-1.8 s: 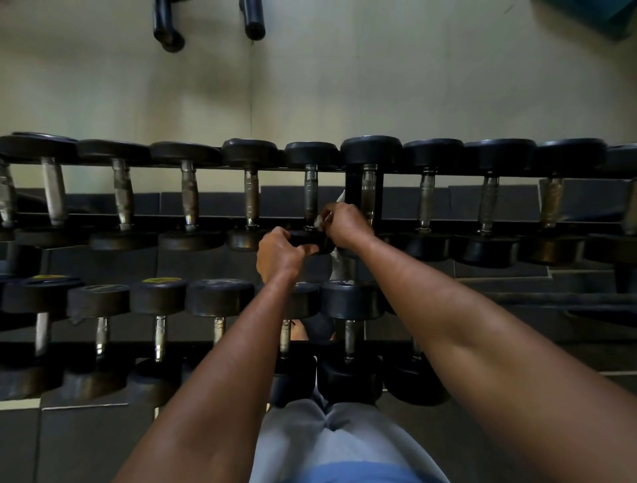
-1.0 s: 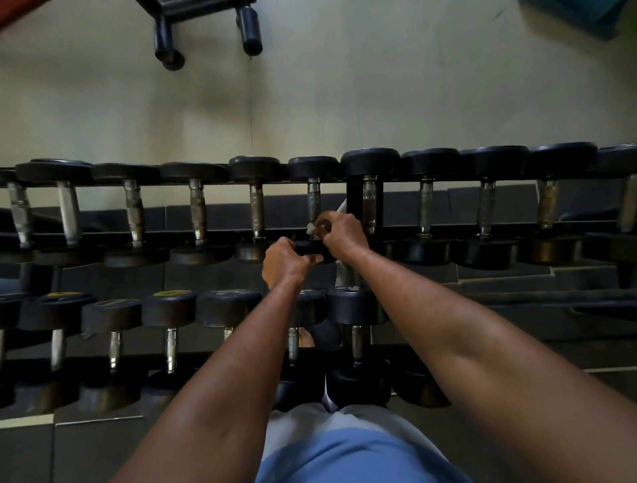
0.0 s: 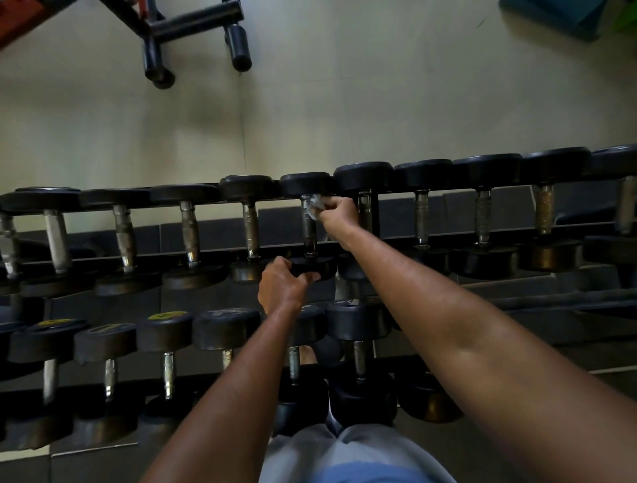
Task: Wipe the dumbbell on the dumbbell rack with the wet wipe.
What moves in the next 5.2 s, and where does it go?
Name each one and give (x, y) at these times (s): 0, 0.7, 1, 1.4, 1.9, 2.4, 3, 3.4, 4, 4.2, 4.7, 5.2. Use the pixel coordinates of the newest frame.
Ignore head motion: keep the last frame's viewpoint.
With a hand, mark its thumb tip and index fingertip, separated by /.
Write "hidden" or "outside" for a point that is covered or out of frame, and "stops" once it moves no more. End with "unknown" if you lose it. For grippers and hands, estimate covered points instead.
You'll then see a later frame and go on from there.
crumpled white wet wipe: (315, 205) (319, 241) (316, 244) (290, 206) (291, 240) (304, 233) (310, 209) (297, 203) (298, 250) (305, 248) (312, 242) (311, 235)
left hand: (318, 271)/(294, 268) (316, 272)/(293, 267) (315, 270)/(292, 267) (313, 270)/(288, 267) (316, 270)/(292, 269) (321, 275)/(291, 278) (312, 271)/(311, 269) (289, 267)/(311, 280) (315, 267)/(292, 269) (316, 267)/(290, 268) (314, 268)/(289, 263) (316, 267)/(290, 262)
right hand: (309, 208)/(314, 202) (317, 237)/(323, 237) (315, 243)/(316, 245) (301, 200)/(298, 207) (298, 234)/(295, 234) (305, 238)/(304, 230) (315, 210)/(313, 203) (302, 204)/(302, 200) (308, 250)/(304, 245) (310, 251)/(311, 247) (314, 242)/(319, 244) (310, 235)/(314, 236)

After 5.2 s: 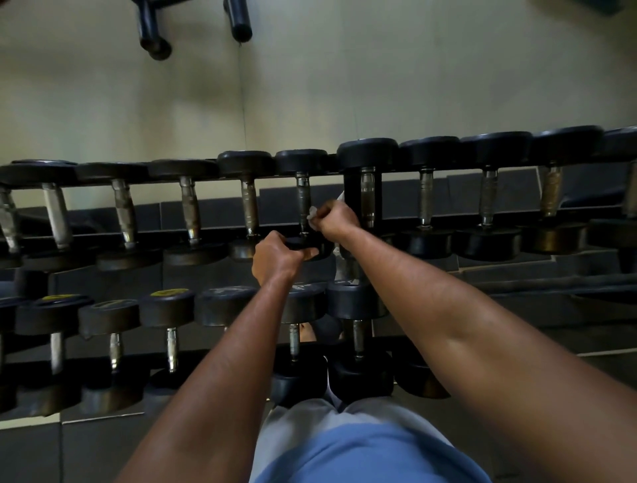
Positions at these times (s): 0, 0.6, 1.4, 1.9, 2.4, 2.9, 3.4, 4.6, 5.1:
crumpled white wet wipe: (313, 215) (300, 183) (289, 232) (360, 229) (405, 232) (385, 222) (355, 222) (367, 207) (371, 179)
left hand: (318, 246)/(291, 242) (313, 248)/(289, 245) (312, 247)/(268, 246) (322, 251)/(292, 248) (381, 273)/(352, 267) (393, 244)/(359, 249) (389, 246)/(355, 244) stops
right hand: (311, 215)/(316, 216) (302, 182)/(303, 180) (293, 224)/(290, 222) (357, 228)/(362, 226) (406, 233)/(405, 226) (384, 221)/(382, 216) (360, 218)/(367, 220) (375, 207)/(374, 205) (371, 176)/(375, 178)

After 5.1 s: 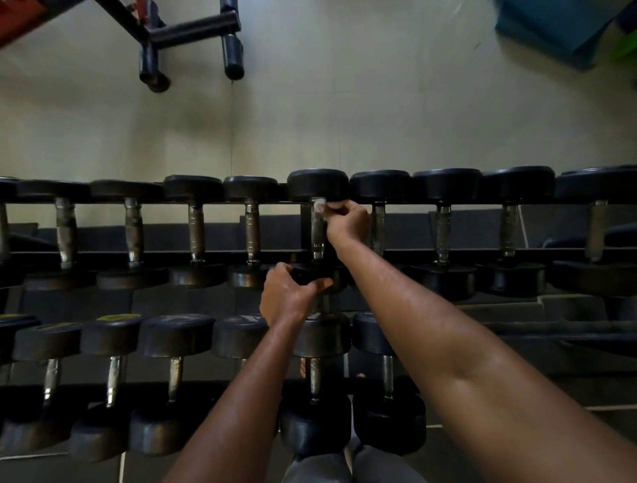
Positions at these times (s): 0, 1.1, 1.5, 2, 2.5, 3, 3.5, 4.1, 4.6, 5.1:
crumpled white wet wipe: (320, 208) (315, 229) (300, 211) (299, 257) (319, 228) (307, 208) (309, 211) (318, 253) (325, 249) (327, 221)
left hand: (331, 279)/(300, 273) (331, 278)/(298, 273) (330, 278)/(295, 271) (325, 279)/(290, 281) (333, 289)/(300, 276) (310, 285)/(312, 281) (292, 275)/(300, 294) (332, 280)/(304, 277) (330, 280)/(302, 273) (329, 281)/(301, 273)
right hand: (320, 205)/(325, 207) (319, 233)/(318, 231) (315, 205)/(307, 208) (306, 250)/(302, 250) (325, 231)/(321, 221) (315, 209)/(313, 209) (317, 213)/(317, 213) (320, 256)/(323, 256) (322, 252)/(326, 250) (322, 223)/(329, 224)

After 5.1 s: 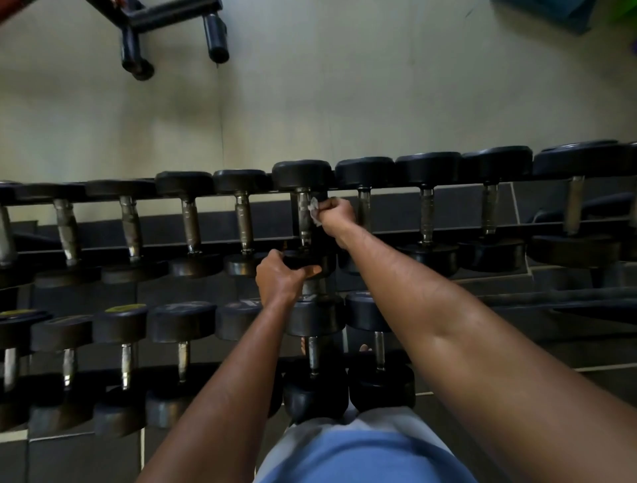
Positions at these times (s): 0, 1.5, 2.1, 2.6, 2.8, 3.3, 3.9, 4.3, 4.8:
crumpled white wet wipe: (315, 209) (291, 249) (350, 246) (434, 282) (442, 281) (400, 240) (372, 240) (374, 241) (356, 239)
left hand: (319, 266)/(292, 260) (312, 267)/(285, 261) (320, 273)/(294, 263) (398, 310)/(372, 307) (399, 302)/(376, 300) (380, 260)/(350, 257) (382, 262)/(353, 257) (384, 261)/(354, 256) (381, 259)/(348, 255)
right hand: (311, 211)/(317, 212) (295, 237)/(296, 238) (351, 250)/(353, 241) (439, 284)/(435, 273) (442, 285)/(441, 274) (391, 244)/(399, 235) (374, 238)/(377, 240) (372, 237)/(378, 237) (356, 237)/(361, 234)

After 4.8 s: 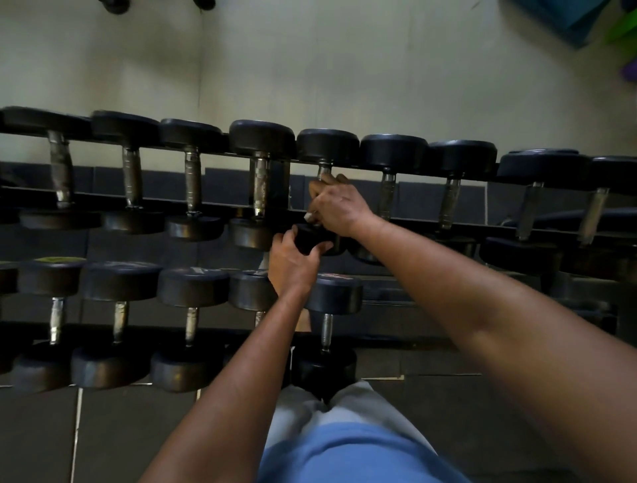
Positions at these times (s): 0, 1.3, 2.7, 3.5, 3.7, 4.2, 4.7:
crumpled white wet wipe: (310, 216) (324, 180) (330, 215) (310, 186) (310, 205) (325, 185) (327, 180)
left hand: (329, 240)/(298, 231) (329, 239)/(296, 227) (330, 240)/(298, 229) (325, 241)/(292, 228) (325, 242)/(295, 230) (338, 252)/(296, 244) (343, 252)/(296, 241)
right hand: (309, 214)/(315, 212) (324, 179)/(331, 180) (327, 214)/(328, 216) (323, 177)/(311, 176) (315, 194)/(313, 197) (331, 188)/(328, 179) (334, 183)/(332, 176)

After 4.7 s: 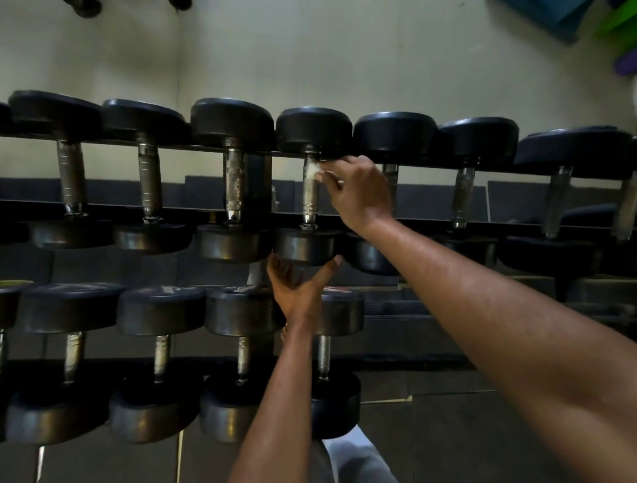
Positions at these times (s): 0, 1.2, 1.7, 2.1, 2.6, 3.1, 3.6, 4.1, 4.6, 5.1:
crumpled white wet wipe: (316, 172) (311, 216) (322, 192) (320, 163) (288, 165) (289, 221) (333, 207) (432, 241) (425, 224) (398, 222)
left hand: (340, 260)/(282, 249) (320, 248)/(288, 243) (318, 249)/(290, 239) (318, 249)/(290, 241) (314, 248)/(282, 239) (315, 246)/(283, 237) (318, 248)/(285, 237) (363, 255)/(337, 245) (416, 255)/(367, 243) (415, 254)/(363, 240)
right hand: (325, 175)/(322, 168) (315, 219)/(322, 219) (315, 192)/(321, 192) (318, 163)/(326, 159) (309, 158)/(300, 157) (294, 212)/(294, 209) (342, 209)/(339, 202) (436, 243)/(426, 232) (429, 229)/(423, 214) (404, 221)/(392, 214)

